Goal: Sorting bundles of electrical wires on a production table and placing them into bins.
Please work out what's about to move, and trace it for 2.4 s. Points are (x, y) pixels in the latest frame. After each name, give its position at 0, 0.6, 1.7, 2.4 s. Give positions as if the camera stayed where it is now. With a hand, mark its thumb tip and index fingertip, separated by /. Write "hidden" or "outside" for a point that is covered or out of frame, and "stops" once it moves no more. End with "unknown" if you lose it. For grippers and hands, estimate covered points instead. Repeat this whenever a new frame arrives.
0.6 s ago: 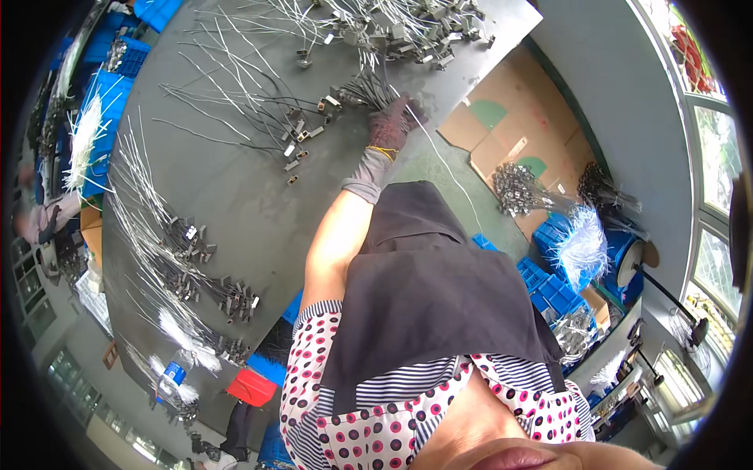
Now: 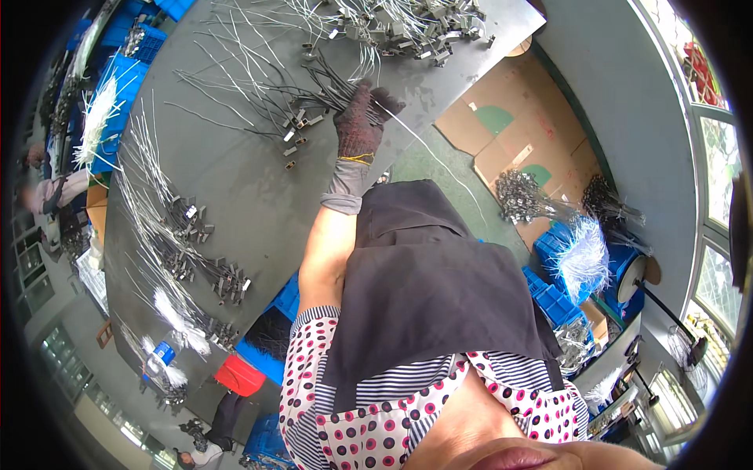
bundle of black wire sleeves: (344, 96) (328, 109) (302, 97) (380, 93)
long white wire: (439, 160) (378, 122) hidden hidden
left hand: (364, 88)/(370, 83) (344, 100)/(352, 92) (325, 102)/(324, 108) (404, 107)/(411, 109)
right hand: (483, 248)/(482, 255) (443, 195)/(447, 207) (364, 77)/(377, 76) (450, 186)/(443, 185)

